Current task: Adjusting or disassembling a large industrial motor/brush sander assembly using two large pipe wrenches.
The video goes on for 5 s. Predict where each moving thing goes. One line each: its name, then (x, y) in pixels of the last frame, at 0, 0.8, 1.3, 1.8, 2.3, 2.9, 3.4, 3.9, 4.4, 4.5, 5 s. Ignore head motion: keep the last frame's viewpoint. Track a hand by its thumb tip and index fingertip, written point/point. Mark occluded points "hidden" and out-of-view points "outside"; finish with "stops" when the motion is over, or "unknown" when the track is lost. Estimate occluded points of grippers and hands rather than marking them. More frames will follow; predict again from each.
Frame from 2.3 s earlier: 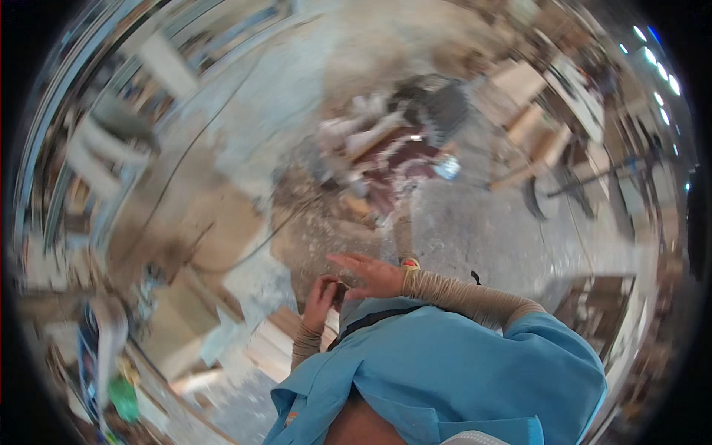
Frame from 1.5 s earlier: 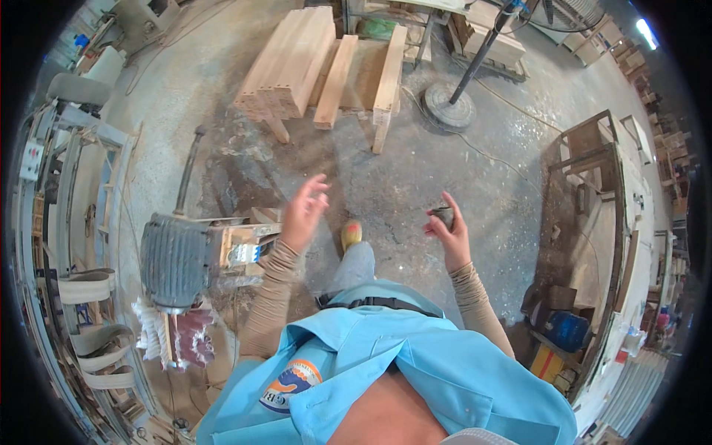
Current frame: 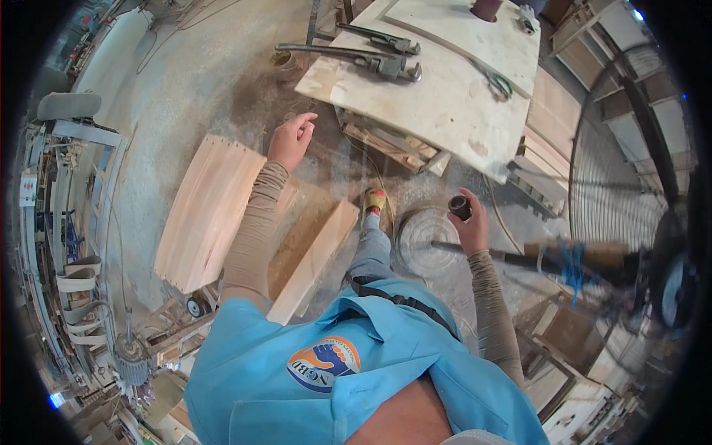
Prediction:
small dark metal sleeve nut: (459, 207) (437, 106) (437, 105) (437, 105) (437, 105) (437, 105) (437, 105) (437, 105) (437, 105) (437, 105) hidden
large green-grey pipe wrench: (367, 60) (366, 62) (368, 72) (376, 104) (375, 120) (352, 130) (272, 255) (263, 359) outside outside outside
smaller black pipe wrench: (382, 38) (382, 38) (382, 38) (382, 38) (368, 36) (376, 40) (410, 107) (405, 107) (352, 143) (314, 191) (152, 378)
left hand: (311, 127)/(314, 118) (343, 64)/(350, 54) (343, 97)/(345, 87) (370, 136)/(361, 125) (382, 144)/(379, 146) (357, 164)/(347, 156) (312, 289)/(309, 289) (311, 374)/(303, 367) outside/(274, 441) outside outside
right hand: (452, 218)/(462, 192) (440, 116)/(436, 93) (399, 118)/(406, 103) (406, 52)/(407, 42) (373, 36)/(374, 33) (380, 45)/(372, 36) (408, 123)/(407, 122) (402, 117)/(402, 126) (349, 151)/(355, 158) (309, 200)/(319, 208) (178, 387)/(183, 388)

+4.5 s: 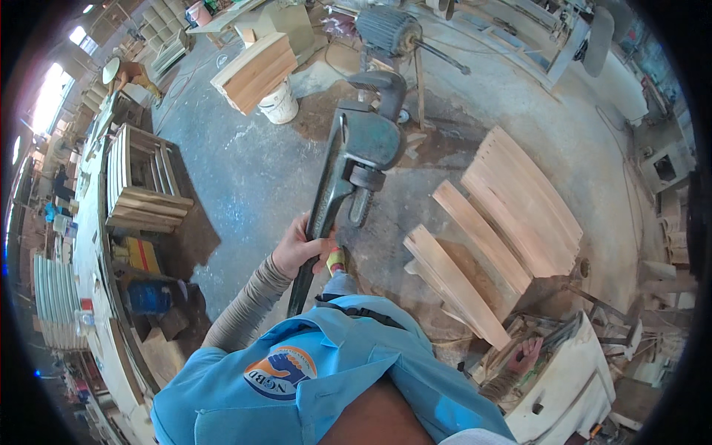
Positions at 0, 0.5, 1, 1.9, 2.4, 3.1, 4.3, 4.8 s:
large green-grey pipe wrench: (334, 189) (218, 124) (220, 97) (301, 20) (312, 24) stops
smaller black pipe wrench: (546, 344) (460, 103) (386, 32) outside outside outside (339, 12) (339, 17)
left hand: (332, 245)/(332, 237) (228, 140)/(229, 138) (230, 106)/(229, 107) (301, 25)/(298, 29) (310, 29)/(307, 32) stops
right hand: (543, 340)/(536, 345) (445, 138)/(440, 143) (380, 46)/(381, 52) outside outside outside outside/(346, 8) (339, 9)/(348, 4)

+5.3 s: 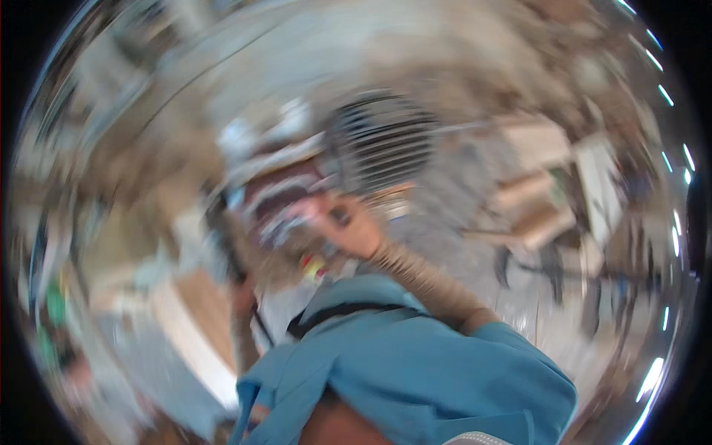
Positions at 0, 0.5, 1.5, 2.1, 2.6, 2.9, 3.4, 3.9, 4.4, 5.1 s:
large green-grey pipe wrench: (228, 250) (221, 253) (226, 267) (222, 272) (223, 265) (226, 267) (230, 277) (225, 271) (230, 264) (241, 262)
smaller black pipe wrench: (339, 217) (538, 205) (515, 134) (453, 86) (493, 111) (488, 102) (475, 90) (487, 96) (495, 110) (480, 93)
left hand: (251, 271)/(250, 277) (239, 262)/(240, 282) (245, 275)/(245, 291) (246, 279)/(244, 285) (244, 274)/(242, 281) (246, 272)/(247, 283) (248, 274)/(250, 285) (242, 275)/(243, 285) (253, 278)/(252, 294) (256, 270)/(253, 277)
right hand: (316, 213)/(303, 213) (576, 187)/(549, 192) (559, 109)/(546, 122) (444, 24)/(443, 30) (541, 74)/(529, 82) (528, 56)/(518, 59) (489, 32)/(482, 36) (521, 45)/(511, 54) (543, 68)/(527, 71) (492, 28)/(492, 39)

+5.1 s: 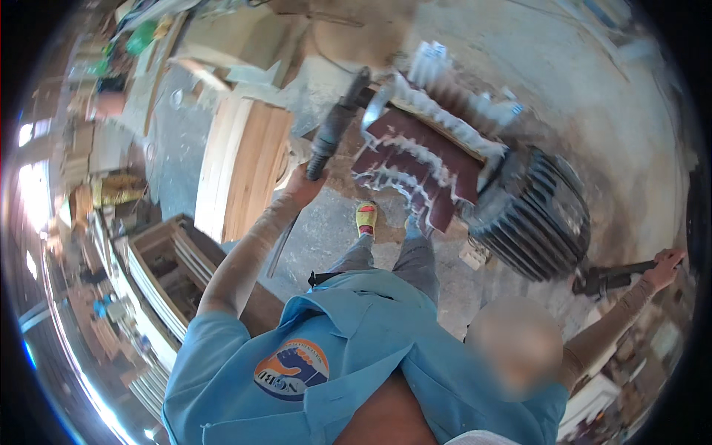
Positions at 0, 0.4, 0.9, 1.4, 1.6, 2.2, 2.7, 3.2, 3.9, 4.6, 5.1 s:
large green-grey pipe wrench: (320, 154) (309, 147) (296, 152) (325, 150) (329, 153) stops
smaller black pipe wrench: (619, 273) (599, 317) (623, 278) stops
left hand: (325, 173)/(318, 174) (318, 175)/(306, 180) (310, 167)/(300, 180) (328, 171)/(323, 165) (333, 174)/(328, 163) (330, 171)/(324, 165) (331, 171)/(326, 164) (329, 174)/(323, 166) (332, 169)/(324, 162) stops
right hand: (678, 252)/(669, 256) (622, 387)/(617, 367) (682, 264)/(671, 263) (677, 277)/(674, 270) (679, 274)/(668, 270) (680, 269)/(668, 267) (683, 264)/(671, 268) (680, 256)/(668, 267) (677, 261)/(664, 272) (677, 246)/(666, 258) (676, 247)/(666, 258)

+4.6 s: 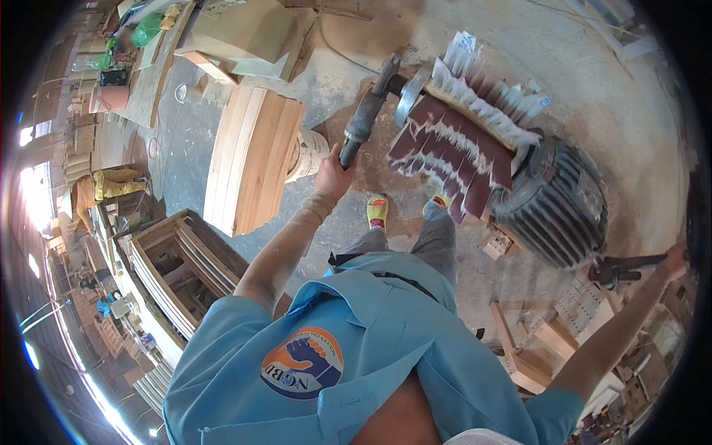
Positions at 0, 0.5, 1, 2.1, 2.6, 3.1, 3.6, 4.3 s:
smaller black pipe wrench: (631, 264) (631, 267) (629, 264) (631, 287) (623, 295) (633, 253) (624, 299) (614, 307)
left hand: (354, 159)/(344, 150) (356, 158)/(348, 148) (357, 159)/(350, 151) (358, 158)/(351, 151) (355, 171)/(347, 162) (359, 165)/(356, 158) (352, 173)/(341, 174) (353, 167)/(341, 173)
right hand: (682, 238)/(673, 249) (682, 239)/(672, 250) (679, 220)/(671, 235) (675, 293)/(665, 302) (666, 324)/(655, 325) (673, 199)/(669, 215) (670, 331)/(655, 333) (650, 349)/(634, 353)

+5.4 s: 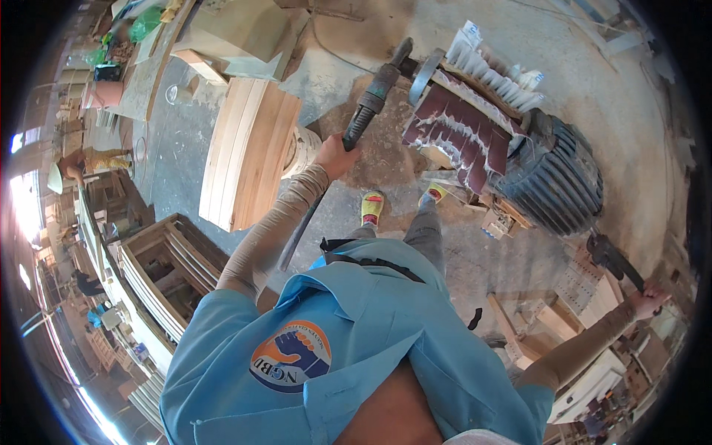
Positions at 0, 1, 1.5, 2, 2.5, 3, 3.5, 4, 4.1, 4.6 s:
large green-grey pipe wrench: (359, 122) (337, 121) (329, 132) (350, 133) (361, 134) (358, 134) (358, 133) (350, 136) (353, 135) (359, 131)
smaller black pipe wrench: (623, 266) (623, 264) (624, 221) (622, 228) stops
left hand: (360, 149)/(352, 147) (347, 148)/(333, 159) (347, 143)/(341, 136) (357, 147)/(347, 141) (365, 143)/(354, 138) (364, 146)/(356, 137) (364, 144)/(355, 136) (359, 149)/(352, 138) (359, 148)/(351, 137) (364, 146)/(357, 135)
right hand: (669, 292)/(655, 301) (671, 303)/(659, 291) (665, 170)/(656, 181) (663, 176)/(657, 185) (666, 179)/(658, 189) (667, 185)/(658, 199) stops

